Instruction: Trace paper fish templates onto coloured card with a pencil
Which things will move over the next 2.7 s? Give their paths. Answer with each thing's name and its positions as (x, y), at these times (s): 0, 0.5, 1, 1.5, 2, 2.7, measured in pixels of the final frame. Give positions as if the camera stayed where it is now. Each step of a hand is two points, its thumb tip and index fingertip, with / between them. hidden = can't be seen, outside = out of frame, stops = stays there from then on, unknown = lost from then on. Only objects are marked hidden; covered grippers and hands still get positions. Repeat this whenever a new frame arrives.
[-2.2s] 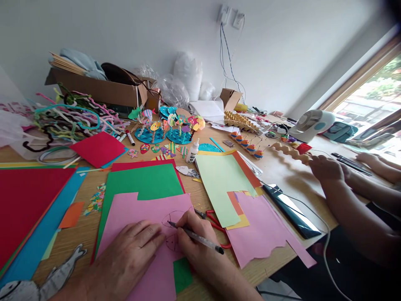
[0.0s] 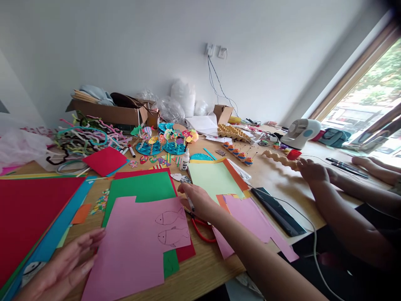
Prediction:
clear pen with black tip: (190, 203) (188, 202) (206, 237) (215, 247) (218, 219) (226, 215)
pink card with fish outlines: (139, 242) (137, 240) (153, 225) (146, 225) (147, 221) (147, 221)
right hand: (184, 201)/(178, 196) (186, 202)/(179, 196) (195, 230)/(193, 223) (206, 233)/(202, 233) (210, 224)/(210, 210) (226, 208)/(223, 211)

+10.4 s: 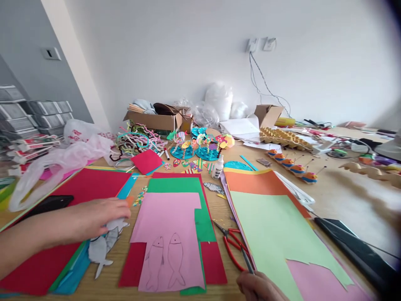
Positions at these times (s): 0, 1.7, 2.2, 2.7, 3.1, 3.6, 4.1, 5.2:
clear pen with black tip: hidden hidden hidden (242, 292) outside (217, 279) (214, 300) outside
small grey paper fish template: hidden hidden hidden hidden (209, 205) (191, 240) (190, 259) (192, 259)
left hand: (101, 225)/(128, 224) (215, 187)/(216, 183) unknown

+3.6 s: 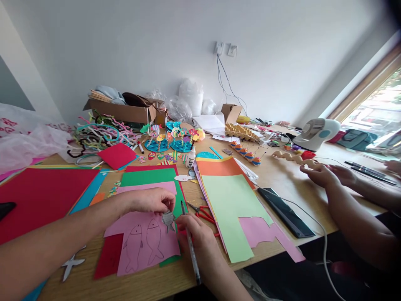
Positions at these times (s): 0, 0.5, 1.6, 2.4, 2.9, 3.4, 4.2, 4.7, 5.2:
clear pen with black tip: (190, 244) (189, 261) (187, 268) (199, 261) (193, 261) (192, 262) (196, 259) stops
small grey paper fish template: (169, 220) (168, 236) stops
left hand: (164, 213)/(170, 213) (164, 228)/(173, 230) (151, 242)/(167, 245) (147, 251)/(168, 247) (148, 249)/(168, 246) (148, 244)/(169, 244) (156, 245)/(170, 245) (154, 243)/(173, 245) (152, 244)/(171, 246)
right hand: (185, 234)/(173, 226) (181, 248)/(170, 241) (176, 246)/(170, 252) (187, 244)/(182, 245) (183, 244)/(177, 243) (180, 245)/(175, 244) (184, 242)/(180, 242) (186, 244)/(181, 241) (185, 244)/(180, 245)

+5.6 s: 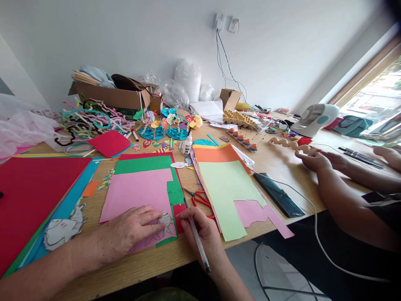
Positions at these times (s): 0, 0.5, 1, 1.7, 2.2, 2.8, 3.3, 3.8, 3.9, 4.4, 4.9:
clear pen with black tip: (197, 237) (191, 241) (187, 243) (187, 244) (189, 242) (199, 237) (201, 235) stops
left hand: (149, 229)/(168, 229) (149, 230)/(167, 228) (146, 227)/(169, 226) (149, 223)/(165, 229) (151, 224)/(164, 229) (145, 229)/(164, 227) (149, 217)/(162, 231) (148, 213)/(161, 231) stops
right hand: (185, 221)/(179, 221) (182, 227)/(175, 228) (176, 228)/(171, 230) (177, 228)/(171, 231) (180, 227)/(173, 229) (184, 221)/(180, 222) (183, 220)/(181, 224) (184, 218)/(183, 226) stops

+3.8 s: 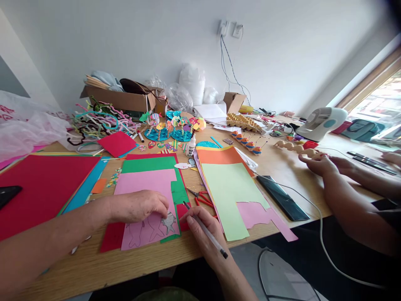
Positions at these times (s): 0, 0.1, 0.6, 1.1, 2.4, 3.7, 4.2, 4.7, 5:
clear pen with black tip: (206, 231) (206, 231) (205, 231) (205, 232) (204, 233) (194, 168) (193, 167) (190, 166) (194, 166)
left hand: (153, 210)/(165, 227) (152, 210)/(165, 227) (153, 211)/(165, 227) (150, 211)/(165, 226) (151, 213)/(167, 227) (160, 220)/(169, 226) unknown
right hand: (188, 215)/(186, 224) (188, 215)/(186, 224) (187, 217)/(186, 226) (187, 217)/(186, 226) (186, 221)/(185, 226) (191, 165)/(187, 161) (190, 164)/(192, 160) stops

